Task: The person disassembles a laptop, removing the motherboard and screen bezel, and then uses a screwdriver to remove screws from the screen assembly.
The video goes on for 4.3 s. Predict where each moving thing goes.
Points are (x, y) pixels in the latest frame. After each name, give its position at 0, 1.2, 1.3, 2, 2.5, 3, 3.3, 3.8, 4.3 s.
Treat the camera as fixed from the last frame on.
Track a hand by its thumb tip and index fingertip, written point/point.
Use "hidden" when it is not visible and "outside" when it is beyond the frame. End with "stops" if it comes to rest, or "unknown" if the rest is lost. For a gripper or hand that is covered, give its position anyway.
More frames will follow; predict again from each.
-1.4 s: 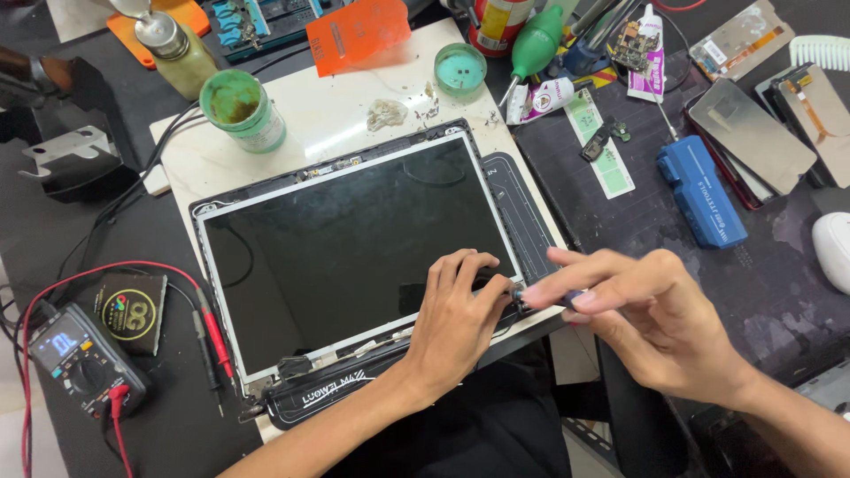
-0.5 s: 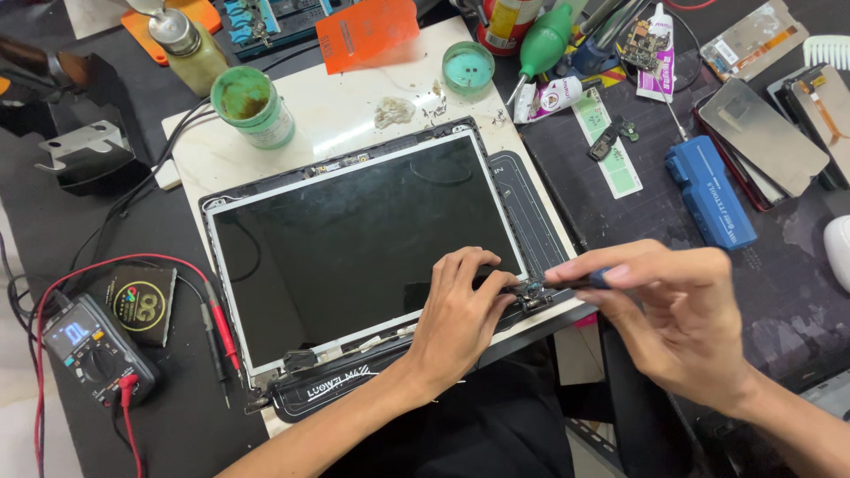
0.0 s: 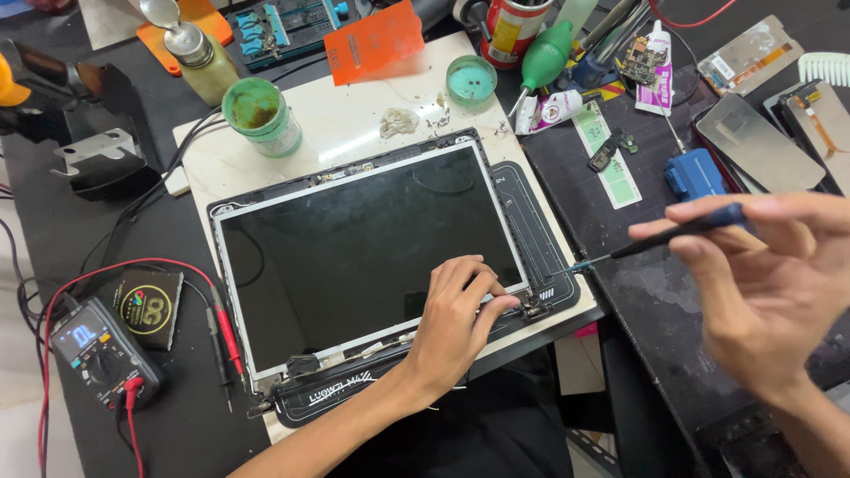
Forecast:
black and blue precision screwdriver: (640, 246) (664, 234) (698, 222) (757, 232) (726, 226) (667, 243) (630, 239) (425, 190) (120, 161)
left hand: (513, 302)/(498, 292) (518, 298)/(522, 284) (521, 290)/(524, 278) (631, 188)/(648, 177) (645, 267)/(656, 253) (582, 321)/(597, 317) (542, 324)/(556, 317) (170, 225)/(183, 209) (192, 238)/(167, 201)
right hand: (687, 237)/(742, 195) (724, 201)/(767, 173) (765, 196)/(816, 178) (790, 226)/outside (762, 205)/(830, 175) (706, 218)/(758, 174) (660, 220)/(721, 165) (446, 177)/(435, 144) (148, 153)/(121, 110)

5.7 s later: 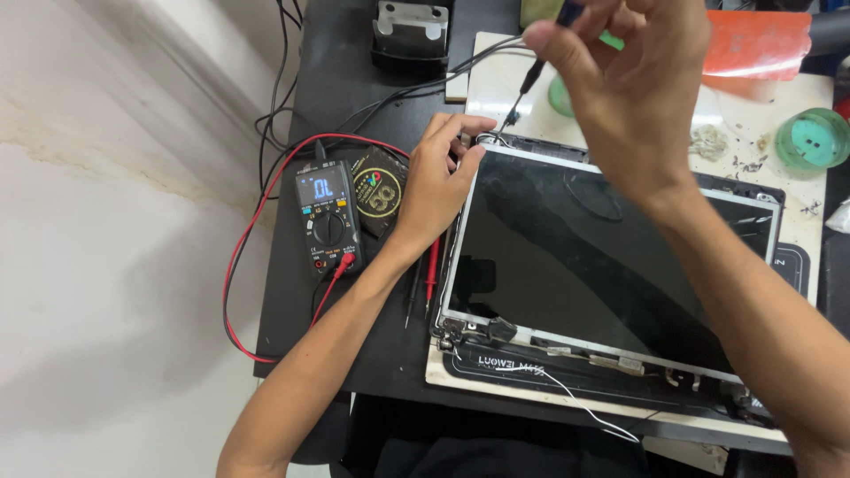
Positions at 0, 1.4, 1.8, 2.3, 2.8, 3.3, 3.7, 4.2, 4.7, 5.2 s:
black and blue precision screwdriver: (534, 73) (524, 82) (533, 82) (523, 85) (524, 89) (527, 95) (526, 85) (549, 76) (609, 82) (756, 176)
left hand: (481, 151)/(493, 127) (483, 150)/(492, 128) (485, 150)/(496, 129) (485, 149)/(493, 128) (487, 152)/(493, 130) (487, 152)/(494, 129) (487, 154)/(494, 130) (495, 157)/(498, 134) (501, 144)/(497, 139) (507, 142)/(491, 136)
right hand: (541, 46)/(583, 12) (532, 65)/(560, 22) (534, 63)/(576, 12) (527, 82)/(559, 37) (530, 84)/(557, 35) (514, 81)/(571, 24) (535, 69)/(572, 19) (573, 64)/(617, 11) (635, 60)/(694, 1) (757, 172)/(826, 111)

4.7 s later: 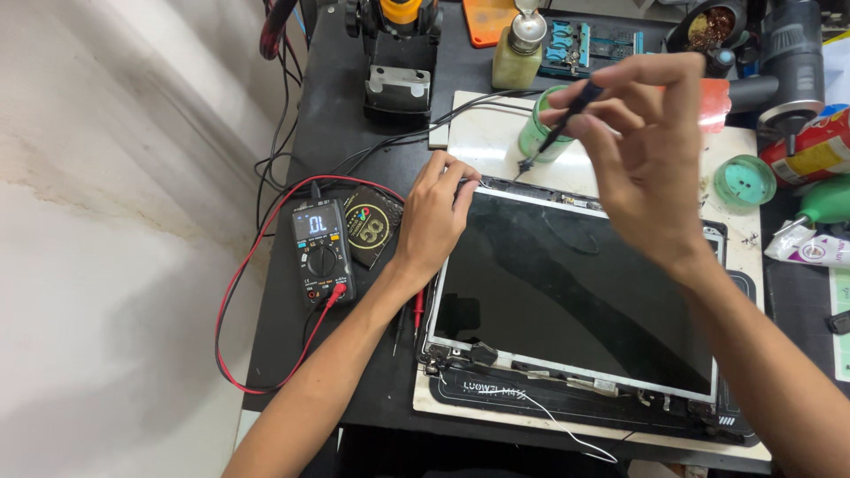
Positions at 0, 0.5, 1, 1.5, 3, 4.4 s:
black and blue precision screwdriver: (554, 134) (676, 206) (823, 364) outside outside outside
left hand: (474, 184)/(471, 179) (479, 182)/(465, 177) (488, 184)/(477, 179) (683, 273)/(685, 260) (654, 253)/(662, 248) (510, 232)/(514, 224)
right hand: (573, 117)/(609, 75) (678, 204)/(717, 155) (798, 322)/(807, 279) outside outside outside

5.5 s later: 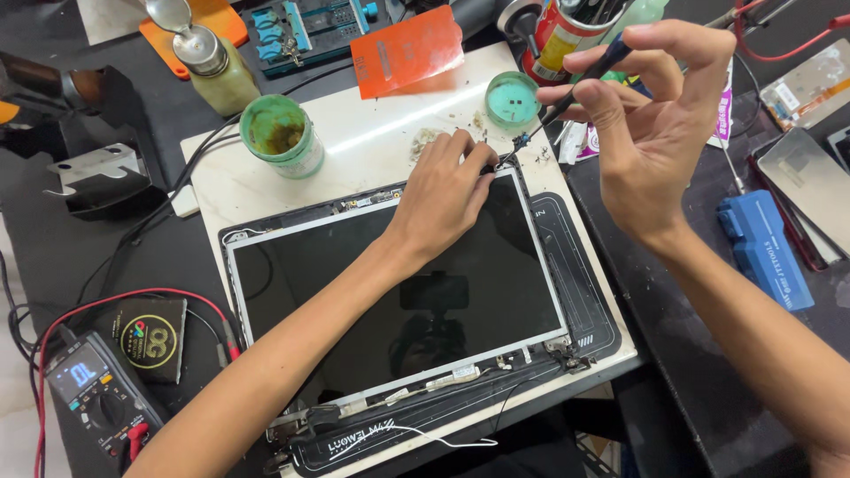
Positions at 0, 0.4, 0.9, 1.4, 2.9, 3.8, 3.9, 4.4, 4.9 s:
black and blue precision screwdriver: (560, 106) (559, 103) (548, 100) (533, 102) (541, 95) (551, 104) (552, 113) (556, 113) (559, 106)
right hand: (586, 81)/(637, 45) (584, 79)/(631, 43) (567, 78)/(613, 36) (536, 72)/(576, 45) (551, 71)/(580, 34) (556, 99)/(596, 54) (543, 103)/(589, 56) (561, 103)/(613, 51) (579, 85)/(618, 45)

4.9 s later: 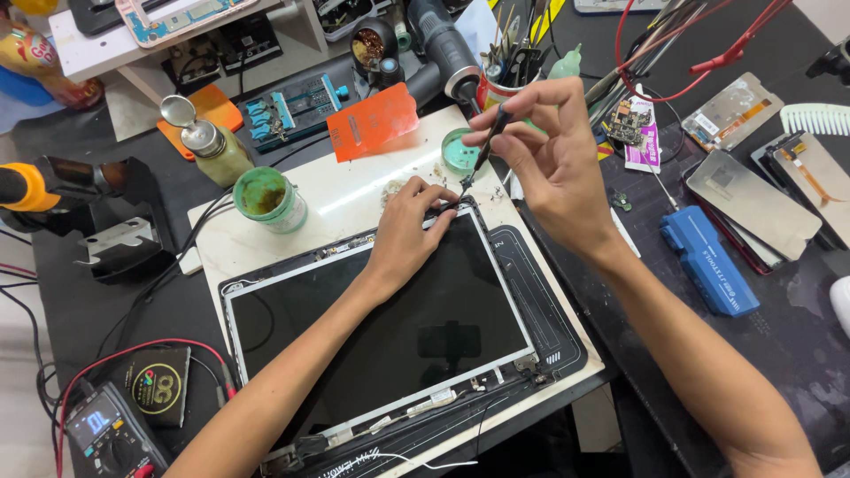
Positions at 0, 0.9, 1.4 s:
black and blue precision screwdriver: (482, 157) (690, 302) (681, 316)
left hand: (454, 216)/(453, 204) (553, 246)/(553, 232) (620, 245)/(624, 226)
right hand: (495, 140)/(515, 110) (658, 259)/(658, 239) (656, 266)/(656, 248)

